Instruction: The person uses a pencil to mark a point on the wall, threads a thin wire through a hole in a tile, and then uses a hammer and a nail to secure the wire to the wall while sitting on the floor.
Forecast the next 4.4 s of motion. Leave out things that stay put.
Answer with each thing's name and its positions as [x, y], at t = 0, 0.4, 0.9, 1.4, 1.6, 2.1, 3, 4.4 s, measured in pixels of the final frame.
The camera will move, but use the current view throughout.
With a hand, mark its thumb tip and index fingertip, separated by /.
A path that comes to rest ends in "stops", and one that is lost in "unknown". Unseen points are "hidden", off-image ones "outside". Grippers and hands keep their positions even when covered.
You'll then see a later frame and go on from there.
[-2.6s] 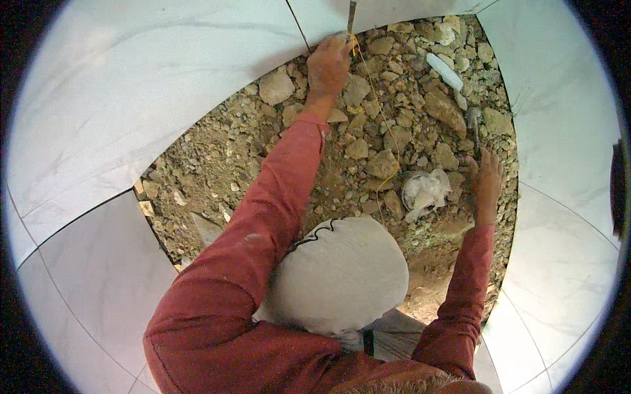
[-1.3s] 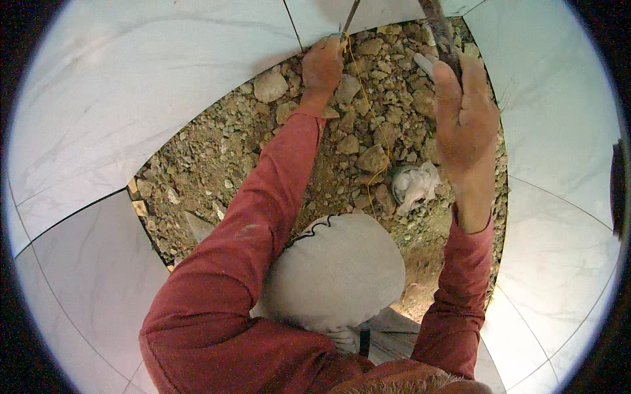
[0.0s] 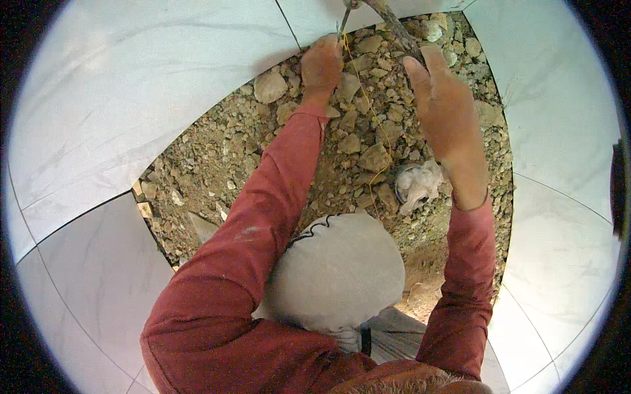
claw hammer: [402, 37] [418, 36] [394, 32] [414, 35] [397, 29] [403, 31] [409, 35] hidden
thin metal rod: [344, 25] [343, 24] [339, 24] [340, 25] [341, 23] [341, 24] [340, 24] [390, 51]
thin yellow string: [384, 133] [383, 132] [381, 134] [381, 132] [383, 132] [383, 130] [382, 131] [372, 116]
left hand: [341, 44]/[334, 42] [340, 45]/[334, 43] [341, 43]/[329, 42] [341, 40]/[330, 40] [340, 43]/[330, 41] [341, 40]/[332, 40] [341, 41]/[331, 40] [319, 46]/[320, 45]
right hand: [412, 65]/[422, 56] [412, 65]/[424, 62] [398, 55]/[413, 55] [409, 56]/[422, 55] [404, 50]/[415, 44] [395, 58]/[408, 52] [416, 63]/[424, 57] [384, 50]/[383, 48]

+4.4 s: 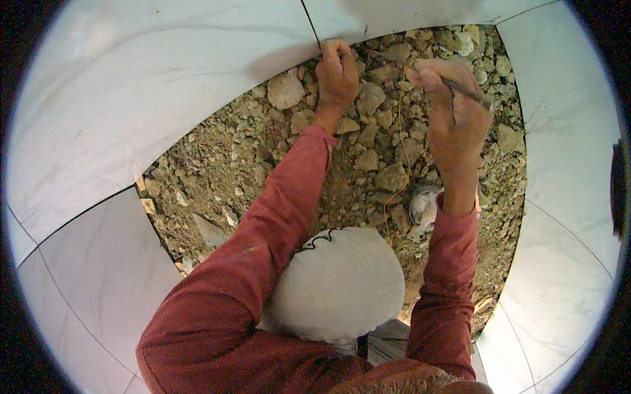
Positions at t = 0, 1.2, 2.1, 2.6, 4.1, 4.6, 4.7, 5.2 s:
claw hammer: hidden [469, 145] [470, 143] [480, 133] [459, 73] [500, 90] [453, 73] [477, 77]
thin metal rod: [434, 78] hidden [366, 25] [360, 26] [371, 28] stops
thin yellow string: [404, 150] [404, 147] [423, 169] [422, 169] [408, 159] stops
left hand: [346, 50]/[346, 48] [356, 53]/[349, 48] [364, 41]/[357, 41] [359, 40]/[352, 40] [368, 42]/[358, 46] stops
right hand: [427, 76]/[426, 73] [377, 40]/[369, 26] [463, 169]/[475, 156] [467, 158]/[466, 154] [462, 113]/[474, 111] [478, 112]/[488, 117] [450, 109]/[468, 115] [465, 102]/[481, 108]

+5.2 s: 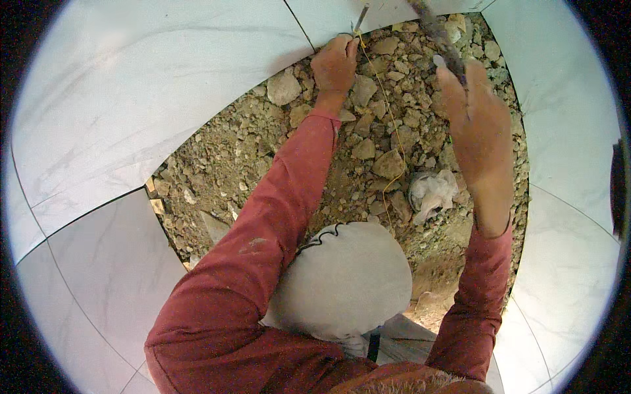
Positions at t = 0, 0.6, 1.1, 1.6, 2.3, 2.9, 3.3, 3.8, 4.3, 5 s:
claw hammer: [444, 44] [423, 43] [437, 42] [445, 34] [423, 37] [475, 35] [464, 31] [440, 47] [448, 49] [425, 49]
left hand: [356, 42]/[349, 44] [359, 43]/[351, 45] [358, 40]/[350, 43] [361, 43]/[350, 40] [359, 39]/[351, 40] [358, 41]/[349, 42] [365, 44]/[351, 37] [362, 42]/[353, 32] stops
right hand: [441, 74]/[461, 80] [432, 84]/[447, 83] [444, 78]/[455, 73] [445, 76]/[456, 74] [433, 73]/[452, 76] [445, 72]/[455, 71] [449, 62]/[467, 66] [440, 77]/[455, 81] [440, 75]/[458, 79] [431, 80]/[448, 82]

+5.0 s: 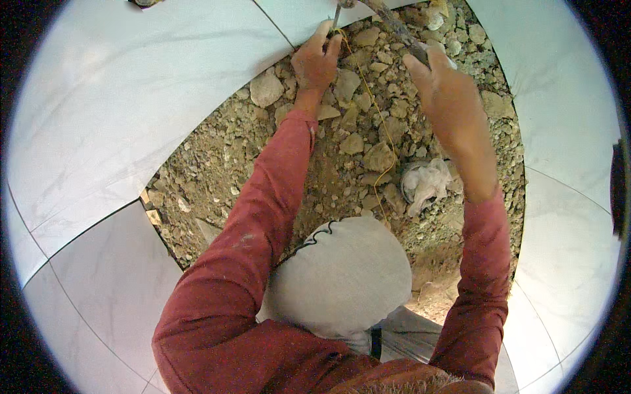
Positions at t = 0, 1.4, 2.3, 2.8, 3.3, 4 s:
claw hammer: [402, 34] [400, 34] [481, 142] [481, 142] [481, 142] hidden
left hand: [344, 37]/[329, 22] [344, 36]/[326, 22] [323, 30]/[314, 31] [325, 33]/[316, 30] [322, 32]/[309, 28] [322, 35]/[301, 25]
right hand: [410, 66]/[430, 66] [404, 58]/[424, 59] [368, 48]/[371, 43] [348, 32]/[351, 34] [342, 41]/[344, 41] [334, 35]/[339, 35]

